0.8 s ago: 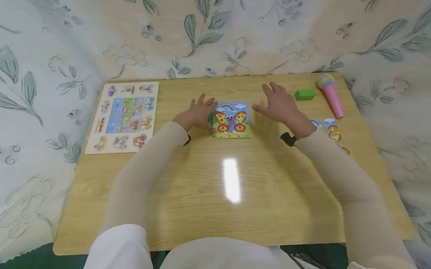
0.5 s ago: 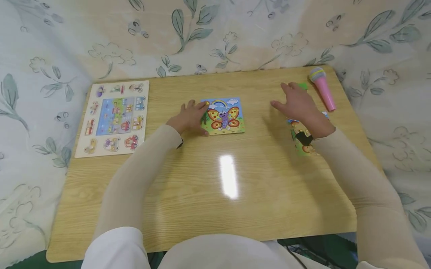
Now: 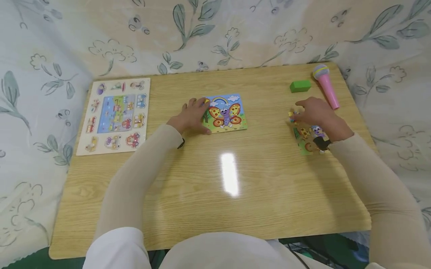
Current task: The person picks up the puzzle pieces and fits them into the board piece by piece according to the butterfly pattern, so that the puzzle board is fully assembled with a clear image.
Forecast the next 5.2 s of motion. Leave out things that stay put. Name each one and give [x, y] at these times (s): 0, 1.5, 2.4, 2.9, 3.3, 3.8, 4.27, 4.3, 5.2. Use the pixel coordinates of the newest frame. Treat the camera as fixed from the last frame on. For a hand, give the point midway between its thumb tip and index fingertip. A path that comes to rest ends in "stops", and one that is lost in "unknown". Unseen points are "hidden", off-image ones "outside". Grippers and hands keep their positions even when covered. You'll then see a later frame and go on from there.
sun corner puzzle piece: [294, 114] [238, 100] [209, 102] stops
right hand: [295, 110] [242, 98] [216, 103] [215, 103] [215, 102] [215, 102] [215, 102] [215, 102] [214, 105]

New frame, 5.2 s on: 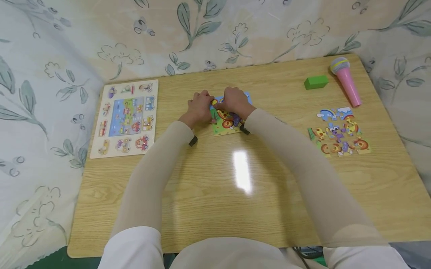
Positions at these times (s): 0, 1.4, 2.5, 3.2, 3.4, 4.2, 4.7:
rainbow puzzle piece: [327, 115] [325, 114] [234, 101] [225, 100] stops
right hand: [221, 106] [331, 114] [241, 98] [231, 95] stops

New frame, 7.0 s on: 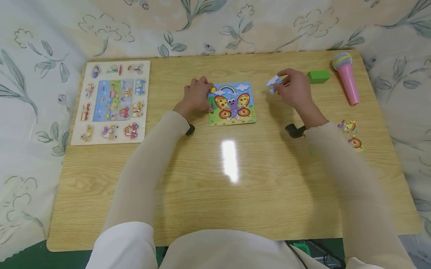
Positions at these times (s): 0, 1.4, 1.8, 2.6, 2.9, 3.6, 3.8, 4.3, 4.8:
cloud corner puzzle piece: [274, 83] [242, 86] stops
right hand: [279, 79] [247, 89] [247, 92] [249, 93] [248, 93] [274, 99] [304, 111] [318, 129] [321, 131]

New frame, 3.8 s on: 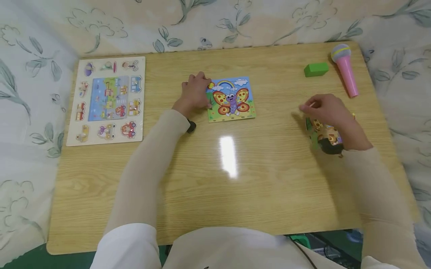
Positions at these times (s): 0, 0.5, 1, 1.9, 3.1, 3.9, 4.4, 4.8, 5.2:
yellow wing and tree puzzle piece: [315, 125] [314, 122] [313, 122] [222, 100] [215, 97] stops
right hand: [304, 106] [318, 123] [320, 125] [234, 100] [224, 100] [225, 99] [291, 103] [330, 118] [330, 119]

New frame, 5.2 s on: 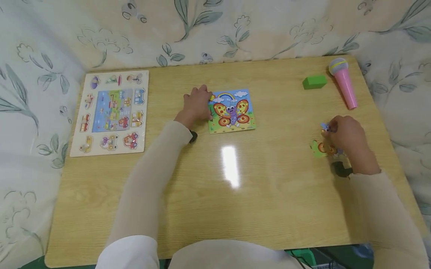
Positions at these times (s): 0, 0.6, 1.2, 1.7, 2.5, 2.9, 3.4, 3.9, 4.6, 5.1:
purple butterfly face puzzle piece: [326, 129] [327, 129] [291, 112] [234, 111] [231, 109] [230, 111] stops
right hand: [329, 130] [331, 130] [288, 116] [237, 112] [233, 111] [232, 112] [233, 112] [231, 113] [333, 118] [350, 139]

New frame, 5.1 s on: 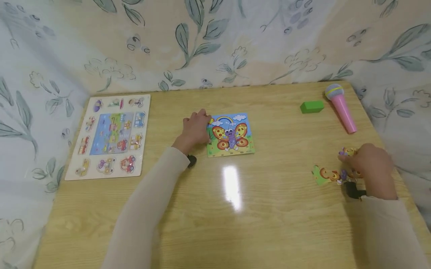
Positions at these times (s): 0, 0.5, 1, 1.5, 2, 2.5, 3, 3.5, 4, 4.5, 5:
yellow spotted wing puzzle piece: [348, 152] [333, 145] [252, 134] [240, 131] stops
green grass corner puzzle piece: [321, 176] [321, 176] [321, 176] [321, 176] [321, 176] [321, 176] [321, 176] [315, 169] [283, 160] [221, 145] [214, 146]
right hand: [350, 162] [341, 146] [259, 136] [245, 135] [247, 135] [248, 135] [309, 155] [317, 172] [289, 158] [224, 142] [219, 143]

